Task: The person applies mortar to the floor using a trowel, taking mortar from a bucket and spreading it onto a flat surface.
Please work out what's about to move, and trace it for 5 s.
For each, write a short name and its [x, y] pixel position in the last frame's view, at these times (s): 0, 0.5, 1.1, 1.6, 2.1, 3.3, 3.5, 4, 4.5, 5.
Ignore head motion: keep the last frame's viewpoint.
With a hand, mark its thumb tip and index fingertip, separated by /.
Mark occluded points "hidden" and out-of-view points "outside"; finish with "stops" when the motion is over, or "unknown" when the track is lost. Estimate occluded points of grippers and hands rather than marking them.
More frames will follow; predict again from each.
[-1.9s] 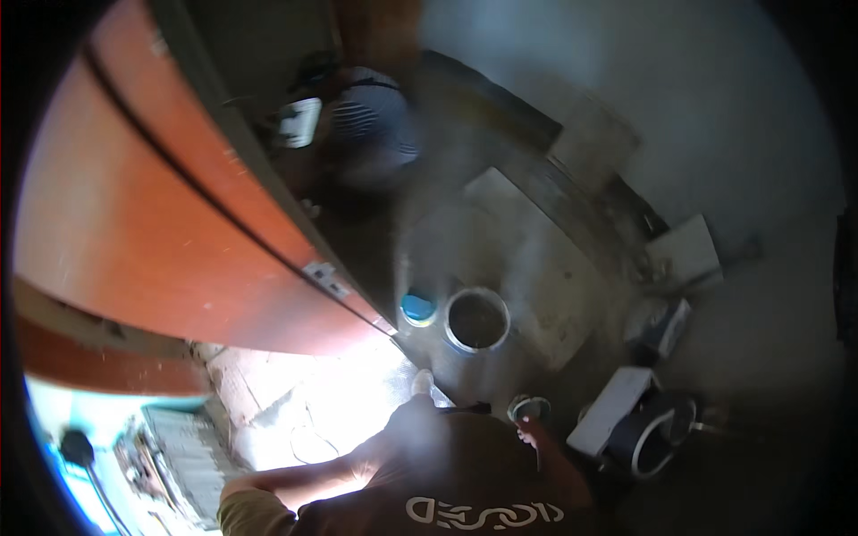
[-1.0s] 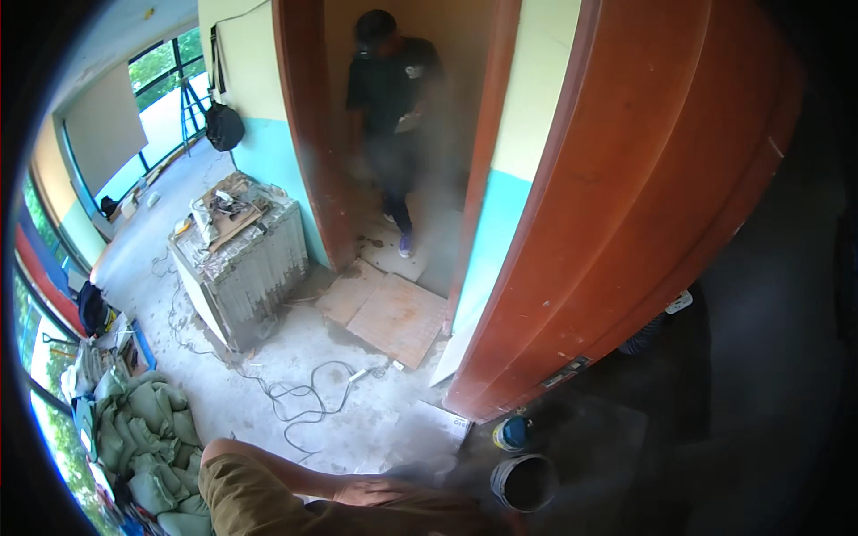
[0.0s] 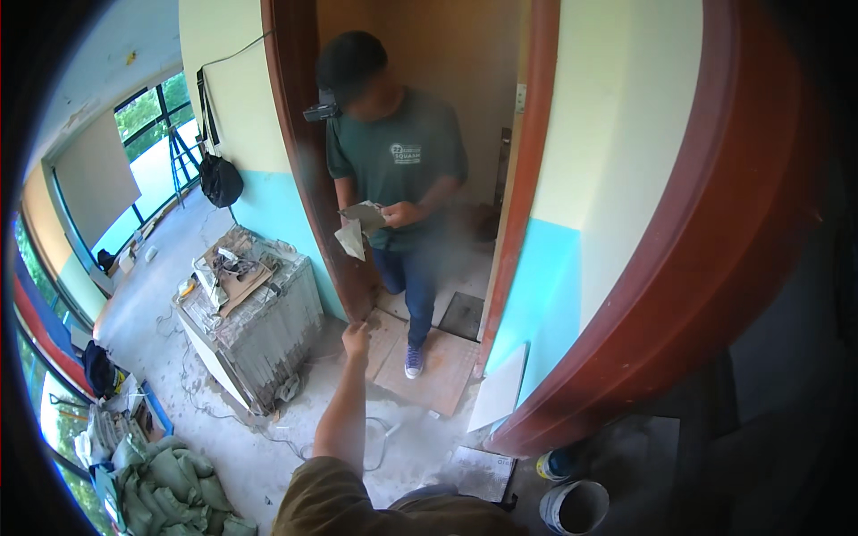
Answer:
pointed metal trowel: [351, 241] [351, 241] hidden hidden outside hidden hidden hidden [802, 387] [732, 400]
left hand: [365, 324]/[364, 324] [317, 374]/[314, 371] [312, 361]/[323, 357] [419, 420]/[425, 419] outside outside [725, 528]/[720, 529] [748, 495]/[737, 502] [730, 506]/[719, 521] [609, 503]/[602, 512]
right hand: [521, 484]/[521, 493] [525, 493]/[526, 500] [533, 530]/[531, 535] outside outside unknown

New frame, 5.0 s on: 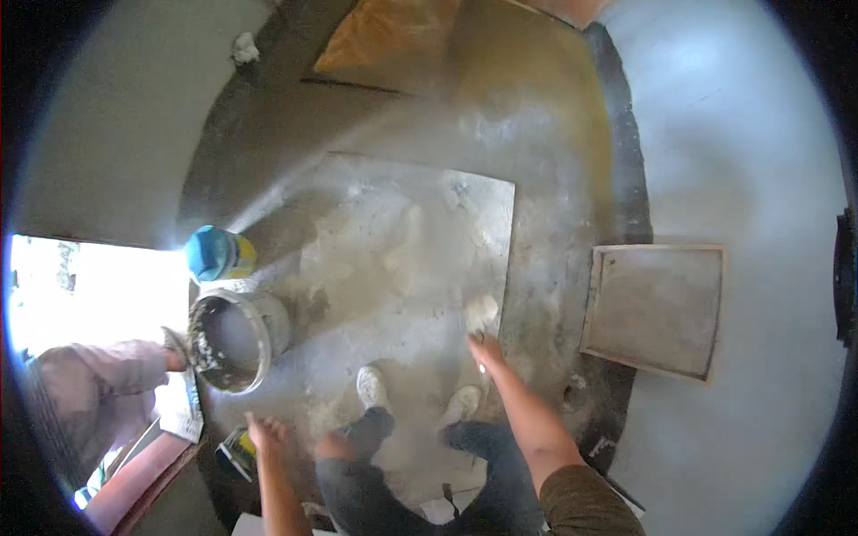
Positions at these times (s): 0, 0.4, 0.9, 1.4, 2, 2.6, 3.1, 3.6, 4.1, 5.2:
pointed metal trowel: [481, 318] [510, 247] [473, 209] [442, 240] [425, 266] [254, 324] [240, 349] [240, 321] [506, 253] [386, 281]
large white mortar bucket: [237, 342] [244, 333] [244, 329] [244, 330] [239, 332] [235, 344] [233, 344] [217, 345] [243, 328] [234, 331]
left hand: [245, 411]/[262, 415] [210, 384]/[219, 389] [212, 374]/[224, 376] [214, 374]/[225, 380] [223, 371]/[231, 378] [228, 381]/[232, 378] [228, 386]/[231, 381] [198, 400]/[203, 401] [220, 381]/[208, 383] [218, 381]/[220, 378]
right hand: [467, 337]/[479, 338] [506, 256]/[507, 266] [478, 224]/[485, 233] [440, 254]/[451, 257] [451, 283]/[458, 292] [276, 320]/[297, 320] [278, 341]/[266, 332] [288, 364]/[285, 344] [500, 271]/[507, 275] [411, 306]/[421, 307]

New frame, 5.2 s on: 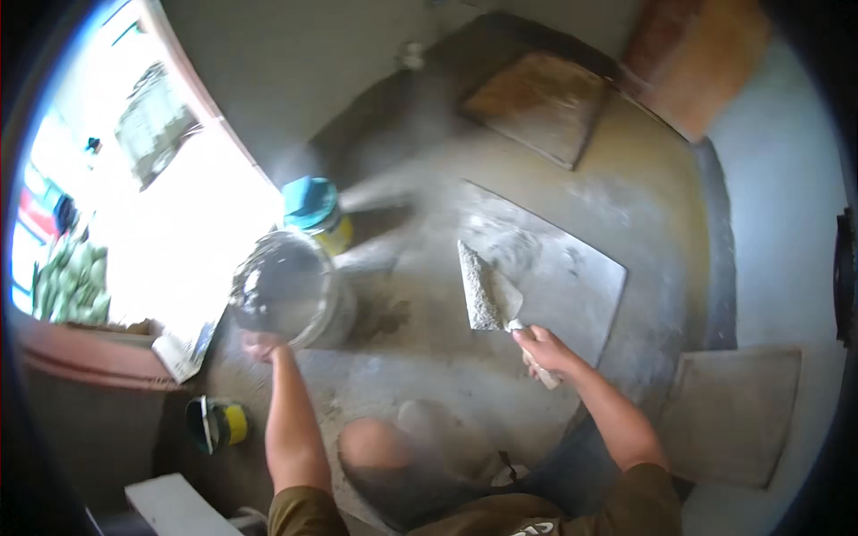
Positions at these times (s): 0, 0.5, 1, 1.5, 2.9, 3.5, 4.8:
pointed metal trowel: [491, 297] [281, 280] [299, 281] [475, 409] [463, 285] [280, 295] [398, 339]
right hand: [512, 332]/[517, 343] [320, 311]/[331, 302] [335, 327]/[338, 303] [502, 426]/[512, 422] [496, 309]/[514, 304] [311, 296]/[335, 301] [406, 361]/[415, 371]

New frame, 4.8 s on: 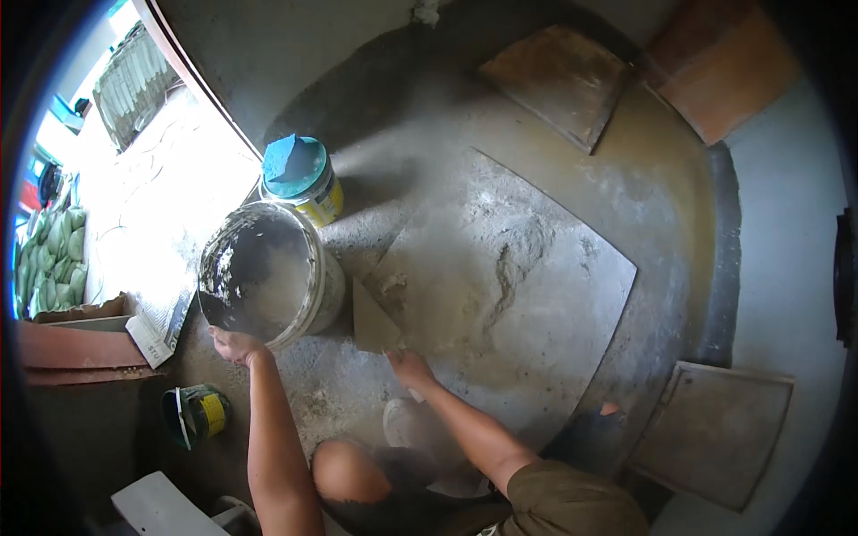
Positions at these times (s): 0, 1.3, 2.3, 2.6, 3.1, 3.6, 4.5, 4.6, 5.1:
pointed metal trowel: [377, 327] [400, 272] [494, 263] [493, 265] [304, 262] [259, 303] [485, 382] [489, 345] [496, 277]
large white mortar bucket: [269, 276] [247, 289] [261, 279] [259, 277] [252, 282] [255, 279] [260, 279] stops
right hand: [386, 355]/[395, 363] [414, 290]/[418, 307] [492, 292]/[504, 302] [504, 300]/[521, 306] [354, 287]/[391, 290] [292, 300]/[298, 337] [491, 403]/[504, 404] [498, 368]/[510, 370] [513, 302]/[525, 304]

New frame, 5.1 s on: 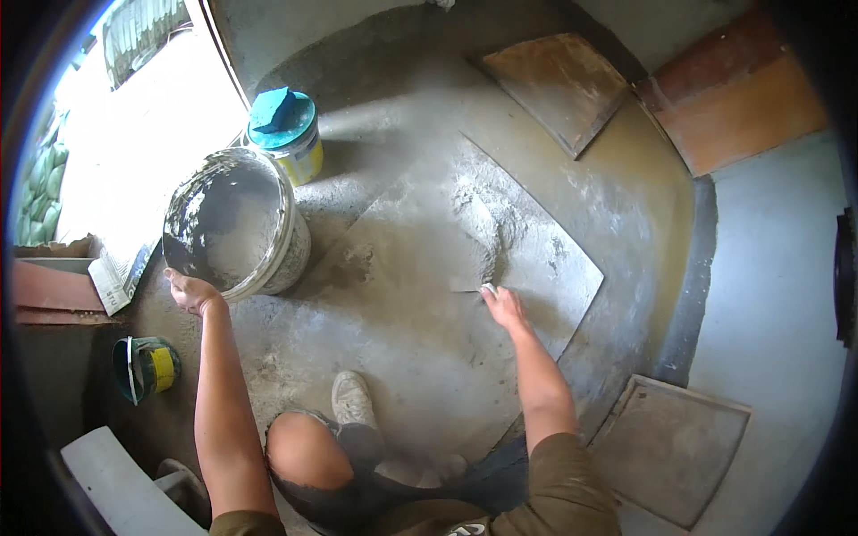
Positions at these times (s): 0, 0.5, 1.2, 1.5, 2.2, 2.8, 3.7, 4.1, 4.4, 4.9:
pointed metal trowel: [469, 264] [377, 206] [263, 219] [218, 220] [559, 248] [507, 250] [405, 216] [230, 199] [228, 223] [276, 183]
large white mortar bucket: [236, 225] [231, 227] [242, 224] [229, 225] [222, 238] [220, 236] [237, 225] [232, 230] [228, 229] [236, 230]
right hand: [482, 290]/[494, 295] [437, 230]/[455, 222] [285, 247]/[263, 228] [295, 261]/[280, 234] [553, 269]/[557, 280] [503, 274]/[512, 276] [470, 246]/[486, 258] [285, 221]/[294, 205] [293, 255]/[286, 226] [312, 281]/[322, 246]

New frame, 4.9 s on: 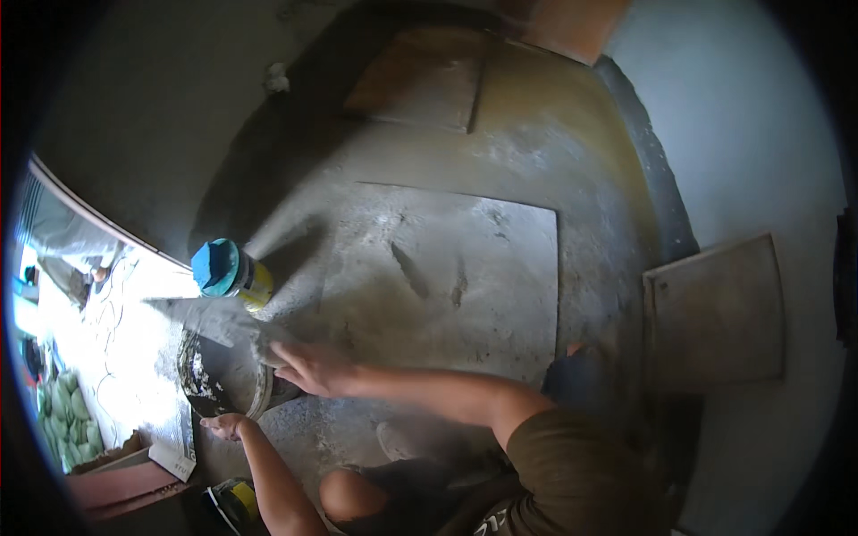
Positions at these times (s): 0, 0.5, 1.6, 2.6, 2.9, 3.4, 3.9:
pointed metal trowel: [223, 326] [529, 321] [318, 272] [459, 255] [465, 272] [428, 291] [214, 338]
left hand: [202, 420]/[218, 422] [194, 419]/[209, 427] [195, 421]/[210, 422] [191, 425]/[206, 430] [197, 422]/[206, 429] [205, 403]/[215, 410] [204, 414]/[215, 423]
right hand: [286, 375]/[279, 347] [517, 345]/[528, 351] [349, 305]/[364, 307] [453, 300]/[460, 300] [467, 300]/[480, 301] [443, 314]/[444, 322] [271, 369]/[276, 354]

